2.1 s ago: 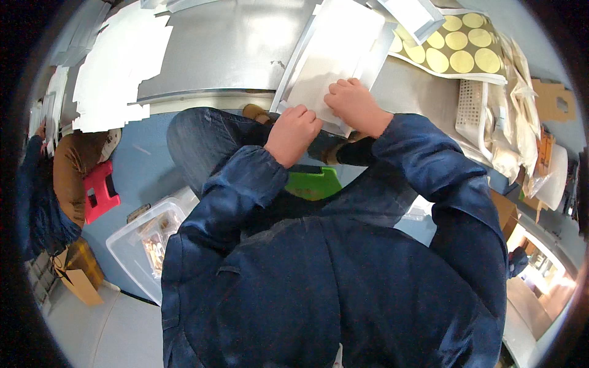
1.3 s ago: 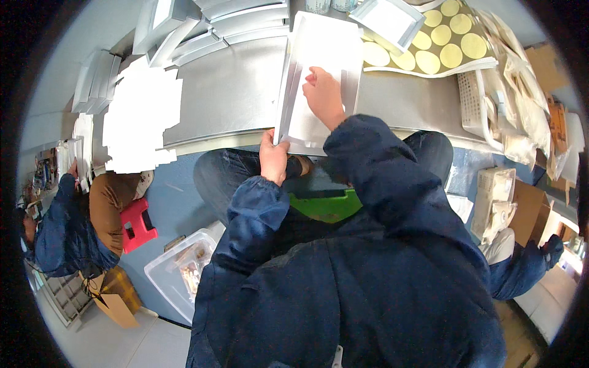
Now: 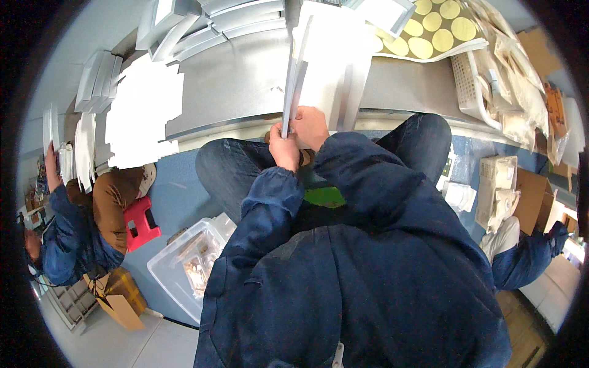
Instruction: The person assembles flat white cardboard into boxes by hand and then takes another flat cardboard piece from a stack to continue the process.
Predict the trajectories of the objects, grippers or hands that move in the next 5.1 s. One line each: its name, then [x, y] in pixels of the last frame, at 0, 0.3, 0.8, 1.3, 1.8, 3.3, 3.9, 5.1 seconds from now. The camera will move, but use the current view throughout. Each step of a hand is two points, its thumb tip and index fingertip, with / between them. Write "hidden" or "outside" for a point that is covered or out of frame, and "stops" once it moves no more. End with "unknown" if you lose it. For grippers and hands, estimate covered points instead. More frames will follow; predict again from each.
white and silver cardboard box: [326, 72] [325, 73] [313, 78] [316, 90] [313, 88] [331, 73] [326, 78] [326, 74]
left hand: [293, 131]/[285, 125] [294, 132]/[286, 124] [296, 132]/[292, 117] [296, 106]/[274, 101] [275, 80]/[273, 81] [295, 106]/[297, 106] [289, 127]/[292, 109] [297, 118]/[302, 106]
right hand: [289, 121]/[292, 119] [288, 122]/[292, 122] [303, 120]/[311, 113] [337, 80]/[346, 73] [340, 67]/[342, 66] [373, 103]/[366, 100] [372, 113]/[366, 93] [363, 111]/[358, 97]

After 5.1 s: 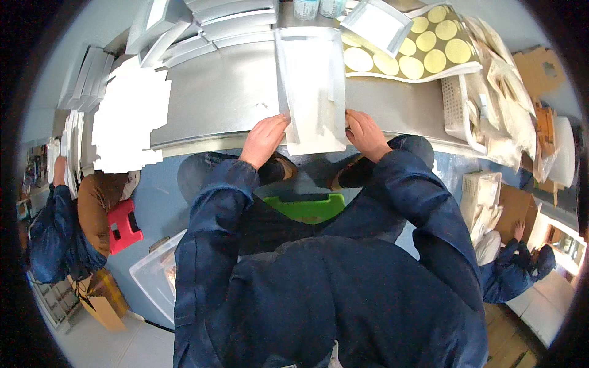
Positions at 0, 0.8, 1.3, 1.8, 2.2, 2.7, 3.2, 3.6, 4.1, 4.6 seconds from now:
white and silver cardboard box: [313, 90] [309, 82] [308, 78] [308, 79] [310, 79] [307, 82] [306, 79] [306, 79] [308, 74] [309, 67]
left hand: [281, 134]/[287, 122] [298, 118]/[292, 113] [301, 105]/[293, 108] [276, 125]/[280, 110] [282, 132]/[286, 114] [281, 133]/[287, 113] [280, 134]/[284, 116] [279, 128]/[286, 116] [275, 126]/[286, 102] [285, 109]/[281, 106]
right hand: [348, 129]/[344, 115] [340, 114]/[339, 109] [328, 100]/[332, 103] [343, 107]/[335, 98] [353, 117]/[342, 109] [351, 126]/[345, 110] [347, 130]/[343, 114] [349, 123]/[341, 113] [351, 115]/[339, 96] [347, 104]/[350, 100]

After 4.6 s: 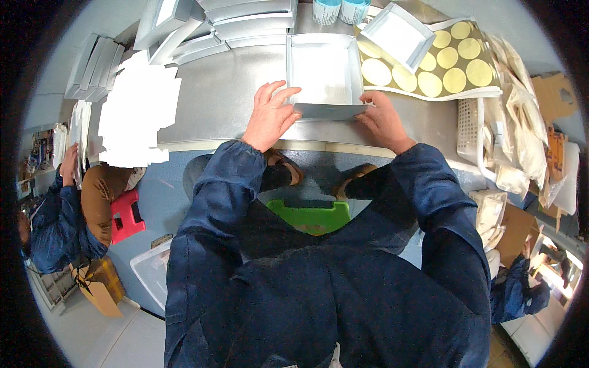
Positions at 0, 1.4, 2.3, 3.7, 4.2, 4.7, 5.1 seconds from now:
white and silver cardboard box: [324, 76] [310, 76] [321, 93] [337, 106] [331, 105] [316, 99] [314, 91]
left hand: [296, 119]/[292, 115] [287, 118]/[299, 104] [303, 145]/[306, 140] [325, 162]/[329, 158] [319, 157]/[324, 151] [284, 145]/[284, 136] [278, 133]/[287, 124]
right hand: [360, 118]/[363, 114] [324, 118]/[326, 118] [326, 144]/[330, 142] [352, 142]/[352, 141] [343, 139]/[339, 135] [296, 146]/[305, 141] [306, 142]/[310, 141]

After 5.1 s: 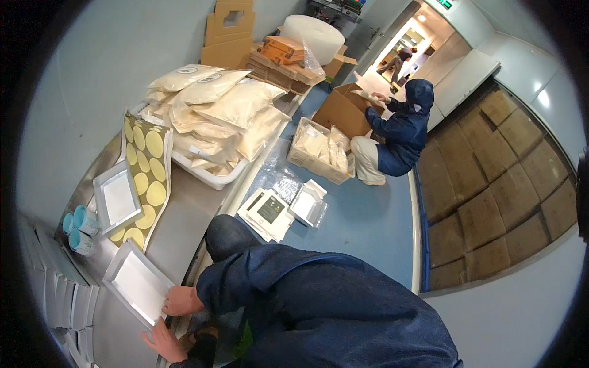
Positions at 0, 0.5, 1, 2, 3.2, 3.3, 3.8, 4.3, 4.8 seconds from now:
white and silver cardboard box: [140, 283] [143, 284] [153, 292] [157, 283] [163, 290] [171, 287] [163, 293] stops
left hand: [165, 326]/[159, 317] [163, 333]/[158, 324] [168, 333]/[160, 329] [179, 330]/[164, 325] [190, 330]/[177, 326] [189, 331]/[177, 326] [190, 333]/[181, 325] [192, 328]/[181, 324] [194, 330]/[178, 321]
right hand: [178, 310]/[178, 307] [177, 315]/[177, 311] [197, 325]/[186, 320] [152, 307]/[137, 292] [191, 327]/[177, 323] [188, 330]/[176, 325] [191, 329]/[180, 323] [186, 331]/[179, 327] [177, 319]/[178, 315]

